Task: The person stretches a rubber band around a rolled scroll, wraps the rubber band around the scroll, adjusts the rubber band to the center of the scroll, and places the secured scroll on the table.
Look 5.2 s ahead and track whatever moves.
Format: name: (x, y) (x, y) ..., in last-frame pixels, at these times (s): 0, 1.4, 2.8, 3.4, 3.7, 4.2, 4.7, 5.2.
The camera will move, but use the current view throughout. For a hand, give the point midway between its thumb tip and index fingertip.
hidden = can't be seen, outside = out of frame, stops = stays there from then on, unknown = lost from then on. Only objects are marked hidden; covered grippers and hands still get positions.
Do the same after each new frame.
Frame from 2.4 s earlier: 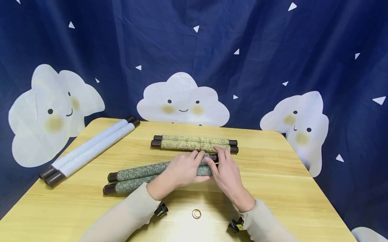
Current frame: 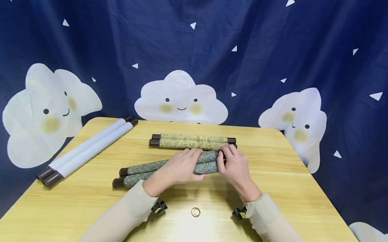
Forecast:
green patterned scroll: (173, 169) (180, 166) (184, 164) (180, 166) (183, 165) stops
right hand: (219, 152) (225, 148) (229, 147) (224, 149) (227, 147) stops

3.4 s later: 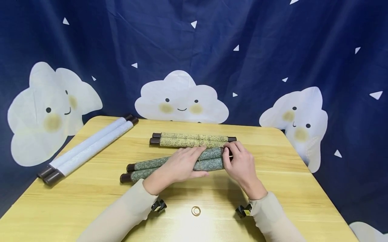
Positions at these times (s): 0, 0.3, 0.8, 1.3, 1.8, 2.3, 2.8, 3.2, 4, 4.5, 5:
green patterned scroll: (180, 165) (183, 164) (187, 162) (183, 162) (184, 163) (189, 161) (185, 162) (187, 162) (189, 161) (190, 161) (193, 160)
left hand: (207, 160) (204, 160) (201, 158) (204, 158) (203, 159) (200, 158) (205, 158) (202, 159) (203, 157) (201, 159) (197, 159)
right hand: (225, 148) (228, 146) (232, 145) (227, 146) (230, 145) (234, 144) (230, 146) (232, 145) (233, 144) (235, 144) (237, 143)

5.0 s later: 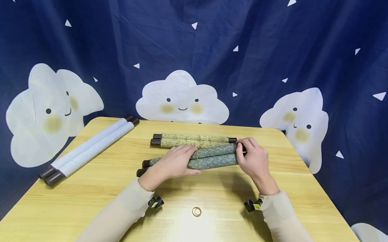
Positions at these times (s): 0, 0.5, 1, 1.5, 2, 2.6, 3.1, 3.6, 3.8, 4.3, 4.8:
green patterned scroll: (193, 161) (190, 161) (189, 162) (189, 162) (190, 161) (190, 162) (194, 155) stops
tan rubber band: hidden hidden hidden (196, 161) (195, 161) (194, 162) (198, 155) stops
left hand: (197, 160) (202, 158) (198, 161) (191, 162) (178, 162) (185, 163) (189, 156) (193, 154) (193, 154) (192, 154) (189, 156)

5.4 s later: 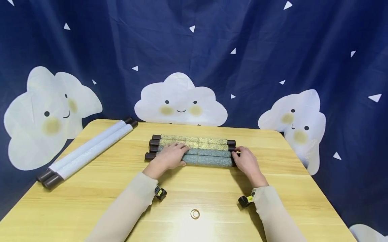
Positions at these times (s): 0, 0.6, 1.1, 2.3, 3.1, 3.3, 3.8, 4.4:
tan rubber band: (195, 214) (195, 214) (195, 214) (193, 210) (200, 176) (198, 176) stops
left hand: (187, 157) (183, 156) (181, 162) (195, 176) (198, 177) (197, 179) (196, 177) (193, 176)
right hand: (234, 151) (226, 154) (200, 180) (192, 209) (199, 177) stops

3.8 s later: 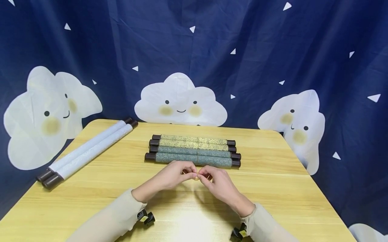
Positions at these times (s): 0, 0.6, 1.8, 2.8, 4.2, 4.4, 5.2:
tan rubber band: (197, 177) (197, 174) (196, 173) (203, 165) (202, 181) stops
left hand: (196, 177) (193, 176) (192, 175) (187, 175) (198, 182) stops
right hand: (197, 178) (198, 176) (199, 177) (215, 160) (200, 177) stops

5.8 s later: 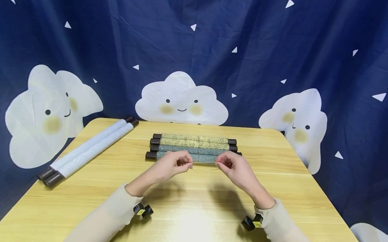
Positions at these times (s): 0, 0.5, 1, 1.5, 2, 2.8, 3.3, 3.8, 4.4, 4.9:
tan rubber band: (204, 164) (205, 162) (207, 168) (209, 159) (209, 160) (224, 171) (220, 164) stops
left hand: (191, 167) (188, 169) (191, 166) (193, 166) (195, 163) (188, 153) (148, 132) (125, 125) (118, 129) (120, 134)
right hand: (215, 165) (222, 158) (215, 163) (223, 156) stops

